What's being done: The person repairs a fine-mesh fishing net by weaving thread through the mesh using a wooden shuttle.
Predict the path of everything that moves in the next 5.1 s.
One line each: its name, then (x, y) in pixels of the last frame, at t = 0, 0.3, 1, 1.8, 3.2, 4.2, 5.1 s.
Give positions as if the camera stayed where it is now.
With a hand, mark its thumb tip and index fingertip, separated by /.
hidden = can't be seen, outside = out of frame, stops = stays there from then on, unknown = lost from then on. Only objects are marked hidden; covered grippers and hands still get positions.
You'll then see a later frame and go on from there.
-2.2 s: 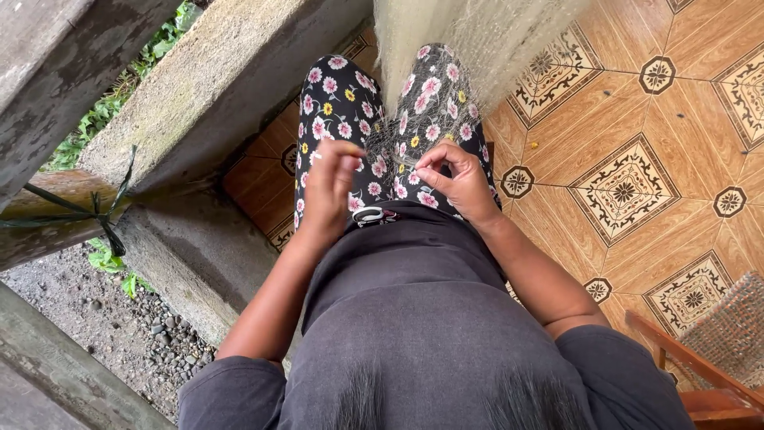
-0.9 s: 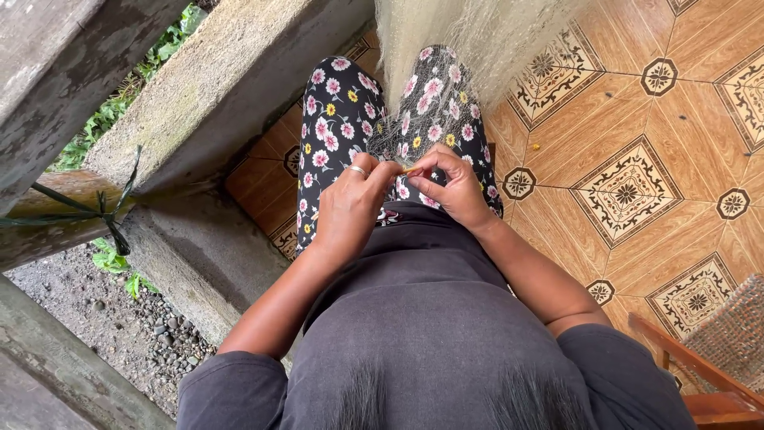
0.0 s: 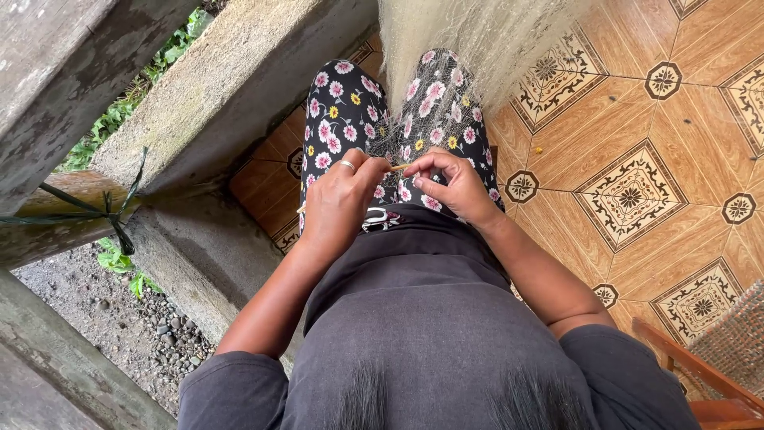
wooden netting shuttle: (395, 168) (398, 170) (383, 190) (360, 219) (397, 227) (382, 229) (419, 222)
left hand: (377, 171)/(383, 171) (383, 170)/(389, 172) (417, 179)/(419, 183) (369, 212)/(365, 202) (435, 232)/(440, 224) (386, 231)/(389, 222) (424, 227)/(421, 222)
right hand: (411, 185)/(407, 174) (410, 189)/(407, 175) (407, 185)/(401, 177) (420, 181)/(405, 169) (429, 176)/(399, 166) (420, 169)/(398, 159) (419, 174)/(397, 166)

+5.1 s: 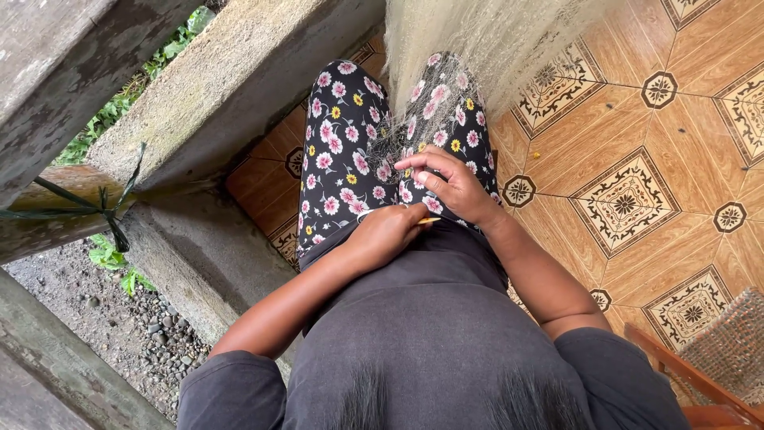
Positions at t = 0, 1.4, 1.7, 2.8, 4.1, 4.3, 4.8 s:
wooden netting shuttle: (418, 222) (260, 167) (386, 167) (378, 169) (396, 173) (394, 167) (399, 167)
left hand: (423, 227)/(420, 223) (308, 144)/(263, 98) (378, 178)/(384, 162) (393, 161)/(386, 166) (387, 178)/(391, 171) stops
right hand: (419, 175)/(398, 166) (423, 168)/(405, 161) (423, 167)/(405, 154) (426, 175)/(407, 161) (424, 165)/(411, 163) (430, 162)/(409, 160) (438, 157)/(414, 149)

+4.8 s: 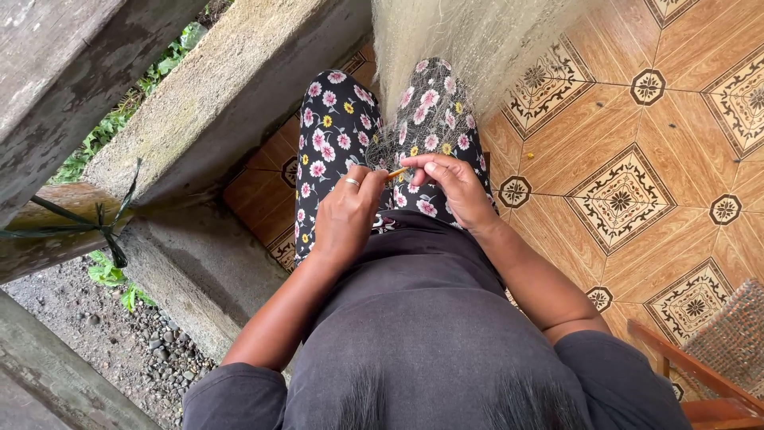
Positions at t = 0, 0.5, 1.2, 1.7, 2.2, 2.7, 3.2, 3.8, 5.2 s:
wooden netting shuttle: (389, 176) (390, 173) (412, 174) (393, 183) (452, 261) (361, 207) (372, 217) (370, 229) (390, 191)
left hand: (378, 182)/(382, 176) (379, 178)/(383, 174) (408, 180)/(406, 171) (414, 174)/(412, 179) (468, 279)/(469, 275) (350, 206)/(343, 196) (366, 197)/(360, 192) (385, 204)/(382, 202) (387, 197)/(381, 197)
right hand: (427, 164)/(404, 157) (425, 166)/(404, 157) (448, 155)/(400, 166) (459, 151)/(398, 171) (460, 149)/(401, 161) (429, 168)/(404, 163) (420, 165)/(406, 166) (410, 168)/(403, 177) (415, 167)/(408, 180)

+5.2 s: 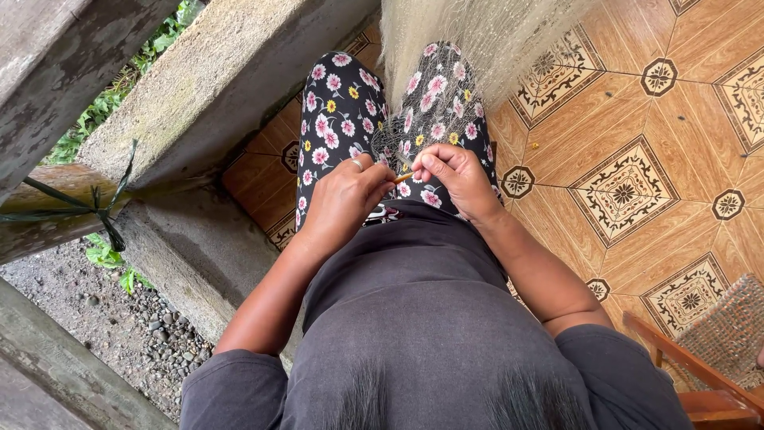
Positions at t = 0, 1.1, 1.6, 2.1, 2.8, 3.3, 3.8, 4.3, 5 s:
wooden netting shuttle: (395, 180) (398, 170) (373, 190) (372, 185) (361, 205) (376, 162) (343, 156) (334, 135) (334, 127)
left hand: (391, 186)/(385, 186) (395, 174)/(398, 173) (409, 192)/(410, 184) (408, 196)/(421, 183) (364, 166)/(384, 152) (410, 162)/(406, 152) (384, 165)/(378, 150) (357, 130)/(359, 137) (352, 111)/(355, 119)
right hand: (421, 157)/(413, 169) (431, 154)/(405, 162) (426, 159)/(399, 150) (423, 163)/(400, 154) (429, 159)/(414, 146) (417, 164)/(406, 158) (428, 154)/(416, 141) (428, 156)/(422, 145) (435, 158)/(427, 158)

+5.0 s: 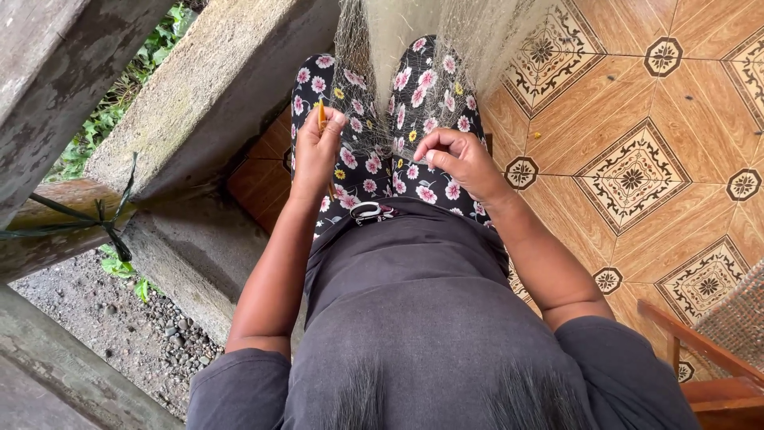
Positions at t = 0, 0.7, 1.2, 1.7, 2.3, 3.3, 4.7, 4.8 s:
wooden netting shuttle: (323, 131) (358, 164) (399, 196) (369, 153) (370, 134) (326, 155) (347, 156) (344, 153)
left hand: (340, 115)/(344, 122) (384, 168)/(381, 151) (404, 204)/(402, 199) (391, 153)/(390, 146) (396, 133)/(393, 138) (341, 139)/(349, 139) (387, 161)/(379, 148) (379, 151)/(378, 148)
right hand: (425, 158)/(417, 158) (425, 160)/(418, 160) (415, 176)/(416, 171) (438, 167)/(435, 166) (431, 149)/(428, 148) (429, 145)/(420, 146) (407, 142)/(417, 144) (406, 145)/(410, 139)

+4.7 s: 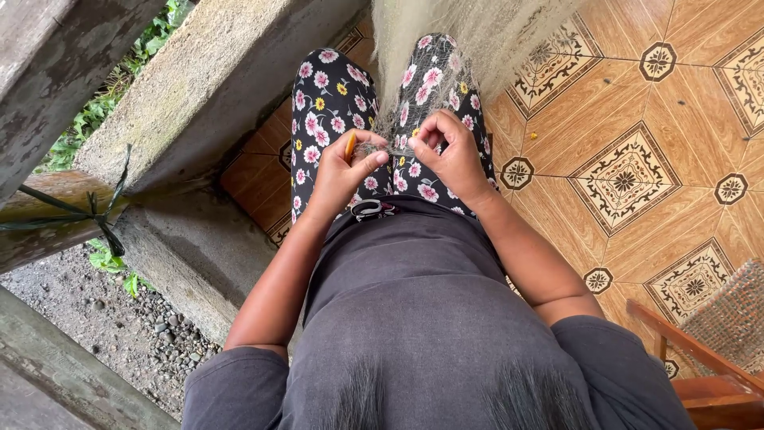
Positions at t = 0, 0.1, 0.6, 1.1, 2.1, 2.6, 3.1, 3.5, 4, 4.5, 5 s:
wooden netting shuttle: (350, 153) (347, 151) (341, 143) (345, 140) (343, 132) (347, 131) (358, 137) (364, 142) (360, 133) (334, 147) (390, 191)
left hand: (390, 159)/(383, 146) (383, 148)/(381, 146) (368, 129)/(373, 123) (368, 126)/(376, 120) (369, 123)/(373, 116) (372, 129)/(373, 119) (384, 142)/(380, 127) (388, 149)/(385, 131) (383, 141)/(380, 124) (375, 136)/(354, 101) (413, 191)/(413, 180)
right hand: (411, 141)/(420, 142) (410, 143)/(414, 137) (429, 134)/(424, 131) (424, 144)/(412, 143) (429, 135)/(417, 131) (428, 142)/(419, 136) (422, 149)/(414, 142) (416, 153)/(408, 137) (411, 155)/(409, 151) (418, 144)/(416, 143) (411, 148)/(410, 145)

